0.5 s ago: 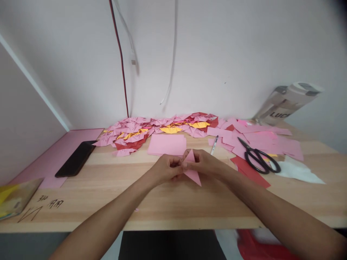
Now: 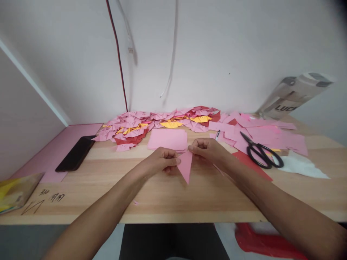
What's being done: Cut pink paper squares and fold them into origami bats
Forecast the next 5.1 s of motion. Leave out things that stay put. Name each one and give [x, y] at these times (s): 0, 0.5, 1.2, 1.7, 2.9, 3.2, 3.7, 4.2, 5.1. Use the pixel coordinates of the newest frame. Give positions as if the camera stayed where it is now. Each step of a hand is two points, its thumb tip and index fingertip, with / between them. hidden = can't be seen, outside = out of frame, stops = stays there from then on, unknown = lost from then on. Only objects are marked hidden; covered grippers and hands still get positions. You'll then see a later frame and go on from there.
folded pink paper piece: [185, 163] [184, 164] [180, 165] [184, 163] [188, 163] [185, 166] [171, 161] [168, 157] [171, 154]
left hand: [183, 161]/[176, 167] [182, 155]/[177, 161] [179, 160]/[173, 164] [182, 159]/[176, 165] [182, 154]/[180, 156] [187, 161]/[182, 165] [171, 153]/[170, 157] [167, 150]/[165, 154] [170, 150]/[167, 157]
right hand: [188, 147]/[197, 154] [184, 156]/[187, 162] [186, 152]/[188, 157] [185, 152]/[188, 158] [187, 148]/[197, 155] [181, 152]/[193, 159] [171, 150]/[185, 153] [175, 147]/[186, 154] [177, 144]/[187, 152]

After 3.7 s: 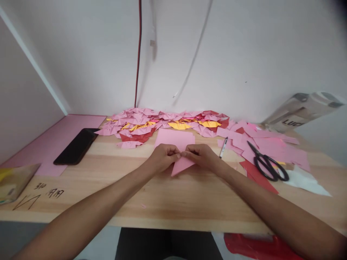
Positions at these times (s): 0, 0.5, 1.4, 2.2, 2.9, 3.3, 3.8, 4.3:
folded pink paper piece: [182, 164] [178, 160] [183, 157] [189, 159] [191, 163] [191, 159] [188, 165] [185, 168]
left hand: [183, 157]/[181, 160] [178, 153]/[175, 156] [183, 154]/[179, 160] [185, 162]/[179, 170] [181, 167]/[179, 173] [182, 165]/[178, 174] [187, 153]/[188, 152] [187, 159]/[187, 159]
right hand: [182, 152]/[196, 157] [186, 150]/[197, 158] [190, 148]/[199, 156] [190, 149]/[193, 157] [190, 152]/[191, 162] [193, 147]/[196, 156] [187, 152]/[196, 161] [186, 153]/[192, 164]

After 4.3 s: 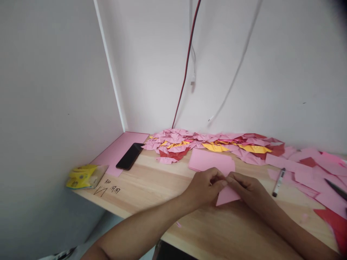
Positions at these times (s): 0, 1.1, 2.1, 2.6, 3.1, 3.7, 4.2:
folded pink paper piece: [226, 194] [224, 192] [224, 191] [220, 183] [224, 193] [225, 193] [230, 186]
left hand: [228, 184]/[227, 184] [221, 181]/[219, 183] [221, 182]/[222, 184] [214, 175]/[214, 178] [223, 182]/[223, 185] [223, 184]/[222, 186] [226, 178]/[228, 173]
right hand: [226, 177]/[235, 191] [226, 179]/[241, 196] unknown

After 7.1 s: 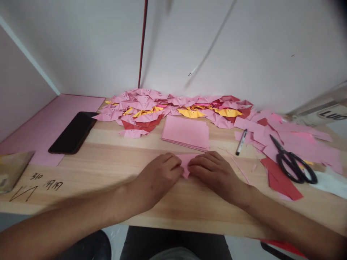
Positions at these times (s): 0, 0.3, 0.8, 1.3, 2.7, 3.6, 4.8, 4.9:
left hand: [181, 174]/[183, 176] [180, 168]/[179, 172] [176, 163]/[172, 168] [176, 161]/[171, 167] [187, 191]/[184, 172] [177, 188]/[178, 173] [174, 187]/[181, 172] [173, 187]/[178, 173]
right hand: [195, 171]/[190, 174] [190, 164]/[191, 169] [189, 159]/[192, 166] [188, 158]/[192, 165] [198, 163]/[191, 158] [184, 186]/[180, 169] [179, 191]/[178, 170] [182, 190]/[179, 170]

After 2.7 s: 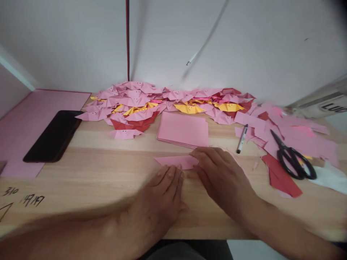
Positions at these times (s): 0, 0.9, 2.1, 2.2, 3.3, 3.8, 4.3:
folded pink paper piece: [178, 162] [179, 163] [181, 163] [180, 166] [180, 167] [181, 168] [183, 169]
left hand: [186, 197]/[182, 176] [175, 196]/[175, 177] [171, 193]/[179, 176] [170, 194]/[176, 178] [174, 190]/[180, 175] [176, 192]/[179, 174] [174, 196]/[176, 175]
right hand: [197, 166]/[189, 160] [182, 193]/[178, 173] [178, 199]/[176, 175] [181, 198]/[177, 174] [183, 199]/[177, 172] [182, 196]/[180, 171] [199, 197]/[192, 174]

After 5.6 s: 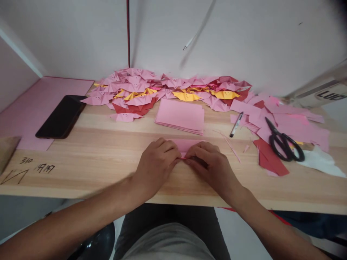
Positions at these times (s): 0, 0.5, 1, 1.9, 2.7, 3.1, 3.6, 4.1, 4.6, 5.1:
left hand: [182, 156]/[180, 159] [181, 156]/[180, 159] [179, 156]/[178, 159] [181, 158]/[182, 160] [180, 156]/[178, 159] [178, 156]/[177, 159] [177, 170]/[183, 160] [177, 173]/[179, 163] [177, 171]/[182, 160] [174, 169]/[181, 161]
right hand: [188, 158]/[187, 160] [188, 156]/[189, 160] [187, 155]/[189, 159] [189, 157]/[188, 161] [188, 156]/[189, 159] [190, 157]/[189, 158] [195, 159]/[188, 156] [190, 174]/[179, 162] [184, 177]/[180, 159] [183, 177]/[181, 160]

